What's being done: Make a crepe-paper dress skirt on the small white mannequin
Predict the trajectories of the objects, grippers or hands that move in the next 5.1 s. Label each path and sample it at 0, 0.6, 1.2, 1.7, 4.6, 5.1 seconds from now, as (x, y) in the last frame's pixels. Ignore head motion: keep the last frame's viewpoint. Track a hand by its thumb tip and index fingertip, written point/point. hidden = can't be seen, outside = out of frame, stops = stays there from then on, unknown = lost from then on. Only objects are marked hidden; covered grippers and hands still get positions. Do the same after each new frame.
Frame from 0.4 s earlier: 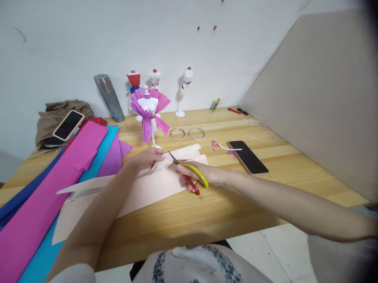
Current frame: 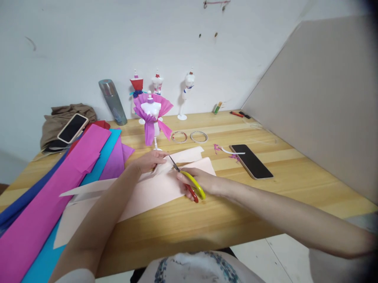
scissors with red and yellow handles: (183, 175) (181, 174) (178, 173) (177, 172) (203, 158) (200, 159)
large pale pink crepe paper sheet: (142, 195) (141, 195) (141, 195) (141, 196) (143, 218) (86, 215)
left hand: (169, 163)/(175, 160) (168, 164)/(174, 158) (167, 163)/(173, 157) (168, 163)/(174, 155) (101, 240)/(110, 237) unknown
right hand: (171, 176)/(181, 183) (168, 176)/(179, 183) (168, 179)/(176, 181) (167, 175)/(178, 181) (204, 158)/(202, 153) (202, 157)/(199, 155)

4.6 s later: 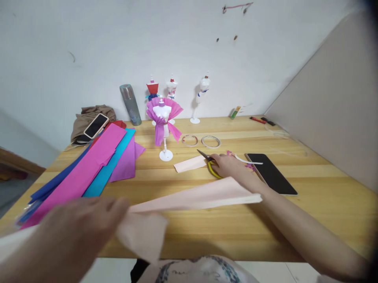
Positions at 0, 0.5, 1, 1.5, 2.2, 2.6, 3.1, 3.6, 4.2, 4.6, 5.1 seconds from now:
scissors with red and yellow handles: (211, 163) (208, 163) (219, 167) stops
large pale pink crepe paper sheet: (148, 212) (101, 201) (61, 190) (63, 187) (79, 184) stops
small pale pink crepe paper piece: (190, 164) (190, 164) (182, 166) (183, 169) (183, 146) (199, 140) (205, 151) (203, 150) (199, 146) (200, 141) (202, 141)
right hand: (214, 163)/(213, 158) (213, 162)/(209, 159) (189, 165)/(183, 164) (188, 166)/(181, 162) (179, 147)/(186, 147) (202, 132)/(199, 130) (196, 140)/(198, 147) (205, 139)/(205, 138) (208, 130)/(212, 139) (221, 124)/(208, 129) (208, 136)/(203, 125)

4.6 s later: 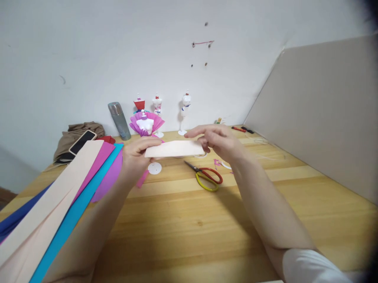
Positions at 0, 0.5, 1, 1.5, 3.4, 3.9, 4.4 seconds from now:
small pale pink crepe paper piece: (175, 149) (176, 148) (175, 144) (173, 149) (174, 153) (174, 154) (171, 157)
left hand: (158, 149)/(162, 146) (152, 144)/(153, 131) (165, 147)/(162, 149) (161, 144)/(158, 140) (158, 146)/(155, 142) (157, 143)/(153, 149) (158, 145)/(154, 150)
right hand: (196, 133)/(188, 139) (187, 145)/(183, 135) (184, 148)/(178, 130) (188, 136)/(188, 134) (188, 139)/(186, 140) (187, 137)/(190, 143) (183, 143)/(182, 144)

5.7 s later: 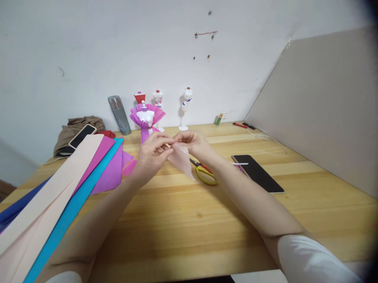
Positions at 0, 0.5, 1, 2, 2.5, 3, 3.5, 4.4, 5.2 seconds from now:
small pale pink crepe paper piece: (181, 158) (184, 155) (181, 159) (192, 157) (186, 153) (181, 149) (180, 145) (182, 156) (177, 154)
left hand: (172, 149)/(176, 144) (171, 146)/(174, 146) (172, 147)/(177, 144) (179, 146)/(176, 148) (176, 146)/(172, 142) (171, 142)/(170, 135) (168, 143)/(172, 140) (173, 144)/(170, 136) (162, 138)/(162, 141)
right hand: (170, 147)/(173, 146) (170, 144)/(173, 145) (165, 149)/(173, 151) (186, 144)/(185, 142) (192, 129)/(187, 130) (188, 148)/(192, 149) (189, 139)/(189, 147) (189, 144)/(188, 144) (191, 132)/(195, 133)

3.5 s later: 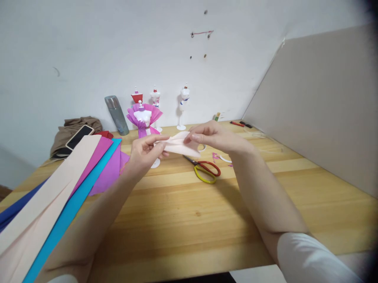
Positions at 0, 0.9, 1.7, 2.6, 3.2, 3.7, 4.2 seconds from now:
small pale pink crepe paper piece: (178, 145) (179, 156) (175, 153) (168, 143) (170, 137) stops
left hand: (166, 143)/(170, 140) (170, 144)/(168, 136) (160, 138)/(159, 141) (161, 135)/(157, 137) (155, 133)/(151, 136) stops
right hand: (186, 138)/(187, 146) (186, 143)/(186, 143) (189, 131)/(192, 132) (185, 126)/(189, 129) stops

